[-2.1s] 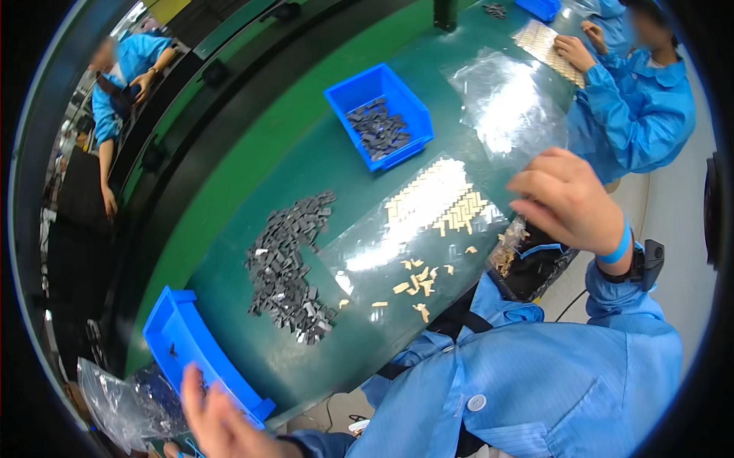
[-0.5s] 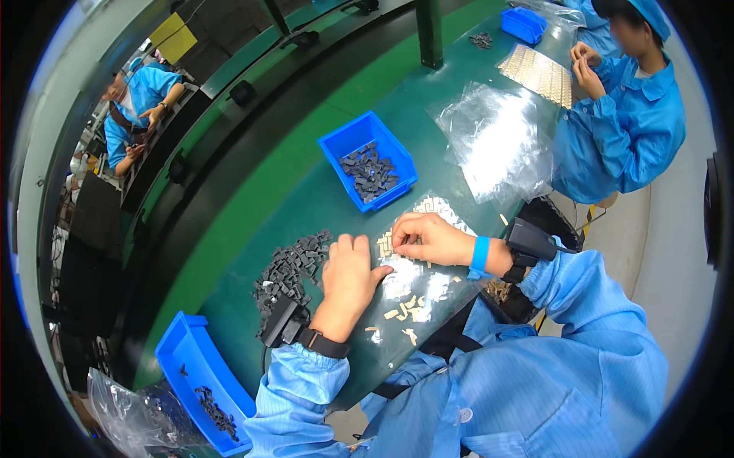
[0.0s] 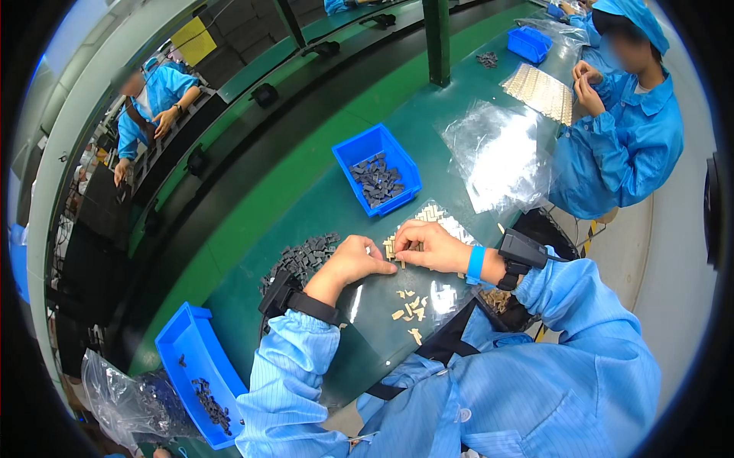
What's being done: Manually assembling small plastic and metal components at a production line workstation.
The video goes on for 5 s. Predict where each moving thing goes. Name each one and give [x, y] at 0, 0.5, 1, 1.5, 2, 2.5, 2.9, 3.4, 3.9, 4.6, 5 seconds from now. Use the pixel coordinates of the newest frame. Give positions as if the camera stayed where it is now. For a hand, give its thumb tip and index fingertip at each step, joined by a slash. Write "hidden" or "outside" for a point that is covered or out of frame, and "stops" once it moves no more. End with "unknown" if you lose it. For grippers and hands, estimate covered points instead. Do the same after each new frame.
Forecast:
small black flexible adhesive strip: hidden [385, 260] hidden hidden hidden hidden [377, 389] [375, 370] [382, 360] [361, 354] [352, 352]
left hand: [393, 270]/[375, 263] [382, 263]/[387, 257] [408, 251]/[409, 250] [390, 251]/[391, 245] [388, 237]/[384, 225] [386, 422]/[395, 397] [372, 402]/[384, 386] [379, 374]/[386, 364] [381, 365]/[384, 359] [358, 357]/[363, 351] [348, 358]/[349, 352]
right hand: [402, 257]/[401, 253] [389, 263]/[398, 253] [419, 237]/[423, 237] [408, 215]/[417, 219] [418, 186]/[426, 191] [428, 349]/[425, 346] [398, 398]/[398, 390] [392, 375]/[384, 368] [386, 357]/[386, 356] [372, 353]/[366, 346] [367, 352]/[366, 350]

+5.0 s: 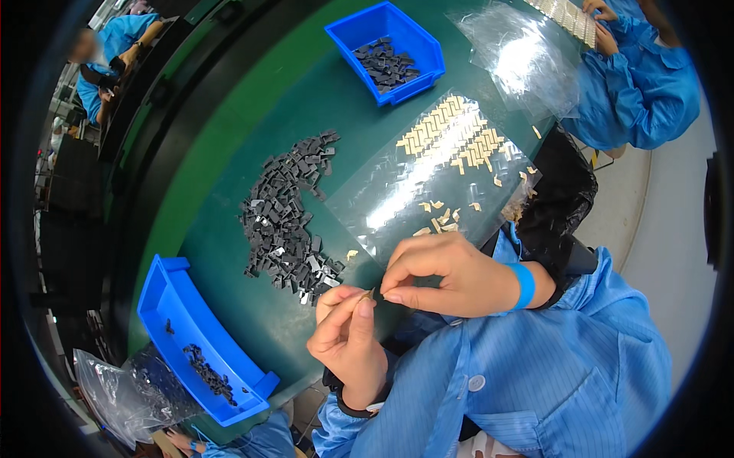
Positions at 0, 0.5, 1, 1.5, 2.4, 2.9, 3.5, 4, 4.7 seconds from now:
small black flexible adhesive strip: [372, 294] [380, 292] [375, 296] [390, 293] [403, 261] [413, 235] [607, 116] hidden hidden
left hand: [366, 303]/[365, 294] [373, 302]/[374, 292] [369, 312]/[380, 305] [381, 310]/[392, 301] [318, 259]/[310, 250] [336, 272]/[357, 252] [364, 277]/[366, 247] [364, 274]/[378, 240] [364, 336]/[358, 306]
right hand: [395, 293]/[392, 290] [397, 290]/[391, 283] [392, 281]/[395, 277] [393, 292]/[400, 288] [428, 221]/[436, 219] [432, 241]/[428, 236] [606, 121]/[641, 127] unknown

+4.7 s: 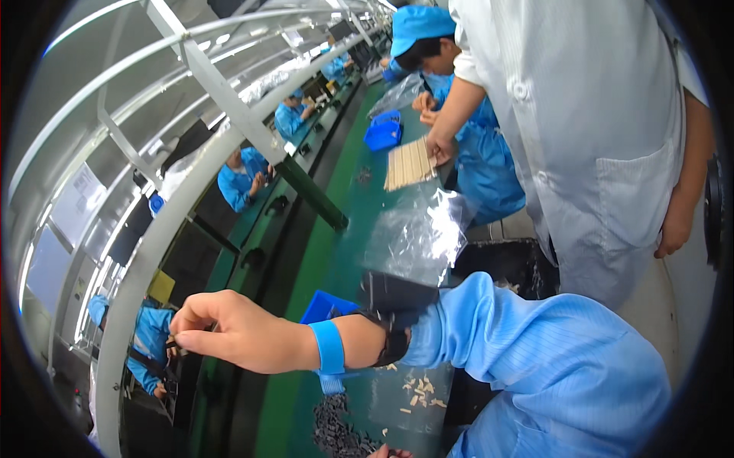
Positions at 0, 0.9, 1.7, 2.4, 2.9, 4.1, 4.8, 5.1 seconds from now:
small black flexible adhesive strip: [172, 341] [399, 419] [393, 415] [392, 416] [394, 417] [402, 423] stops
left hand: [390, 455]/[380, 443] [407, 430]/[400, 419] [400, 427]/[387, 417] [398, 428]/[387, 417] [396, 431]/[389, 420] [405, 431]/[394, 424] [415, 433]/[393, 418] [396, 436]/[392, 423]
right hand: [190, 349]/[193, 342] [410, 416]/[409, 415] [401, 414]/[398, 411] [400, 417]/[399, 412] [402, 419]/[400, 415] [408, 425]/[405, 419] [411, 433]/[414, 428] [390, 424]/[408, 423]

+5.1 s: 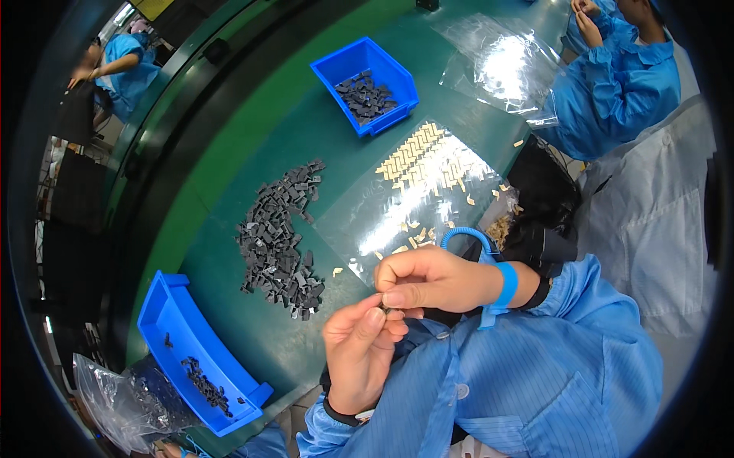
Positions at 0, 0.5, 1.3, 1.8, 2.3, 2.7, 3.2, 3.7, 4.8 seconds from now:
small black flexible adhesive strip: hidden hidden hidden hidden [403, 224] [394, 280] [388, 285] hidden [382, 280]
left hand: [372, 318]/[377, 296] [243, 367]/[234, 353] [397, 207]/[388, 180] [398, 202]/[386, 174] [423, 260]/[421, 230] [402, 293]/[410, 288] [394, 296]/[398, 285] [373, 293]/[371, 291] [377, 285]/[380, 276]
right hand: [384, 303]/[400, 308] [413, 252]/[432, 233] [408, 203]/[399, 185] [405, 172]/[402, 165] [426, 237]/[424, 227] [420, 287]/[407, 264] [405, 296]/[400, 284] [373, 300]/[367, 285] [390, 281]/[389, 279]

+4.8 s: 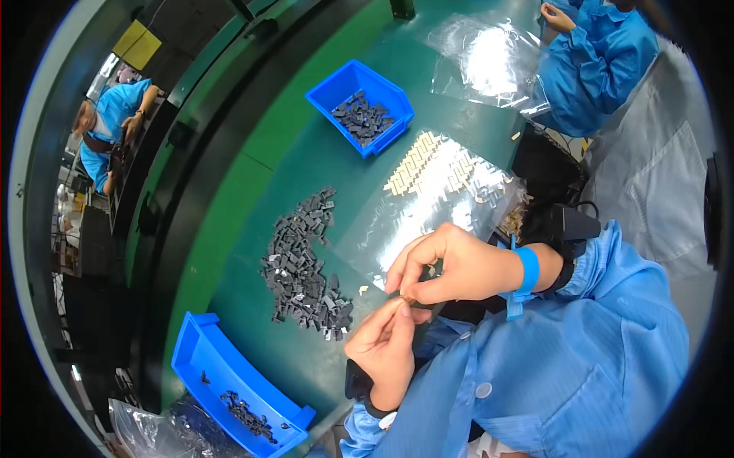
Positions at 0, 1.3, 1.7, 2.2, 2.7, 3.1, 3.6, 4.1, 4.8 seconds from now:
small black flexible adhesive strip: [405, 300] [407, 301] [423, 306] [395, 294] [394, 293] [401, 295] [419, 288] [417, 292] [414, 298]
left hand: [401, 306]/[402, 297] [399, 307]/[408, 303] [410, 308]/[414, 304] [401, 305]/[393, 295] [399, 304]/[397, 293] [402, 304]/[398, 296] [393, 305]/[392, 292] [403, 309]/[399, 298] [417, 309]/[409, 299]
right hand: [413, 300]/[411, 298] [414, 272]/[405, 294] [421, 303]/[421, 302] [412, 300]/[411, 294] [413, 298]/[408, 294] [414, 297]/[411, 293] [427, 276]/[427, 281] [425, 269]/[440, 293] [426, 302]/[425, 288]

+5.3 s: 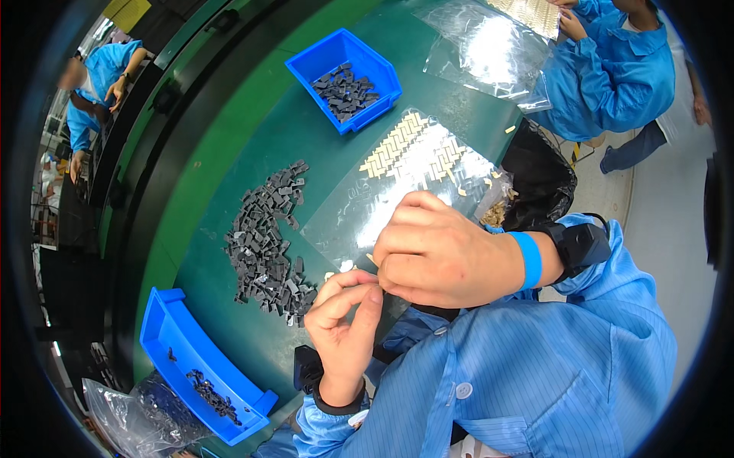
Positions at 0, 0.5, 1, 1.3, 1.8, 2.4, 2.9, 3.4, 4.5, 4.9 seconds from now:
small black flexible adhesive strip: [388, 281] [393, 276] [410, 226] [415, 226] [397, 237] [383, 255] [375, 279] [376, 281] [370, 274] [370, 274]
small dark gray plastic piece: hidden hidden hidden hidden hidden [351, 293] [369, 283] stops
left hand: [379, 295]/[379, 287] [349, 265]/[351, 263] [330, 244]/[326, 228] [306, 287]/[293, 268] [297, 270]/[293, 263] [351, 300]/[337, 292] [348, 288]/[355, 268] [364, 294]/[369, 275] [371, 295]/[362, 272] [371, 296]/[364, 272]
right hand: [393, 286]/[400, 279] [402, 276]/[407, 269] [431, 226]/[434, 221] [429, 226]/[432, 220] [413, 245]/[411, 234] [398, 263]/[394, 252] [392, 284]/[385, 278] [386, 286]/[387, 272] stops

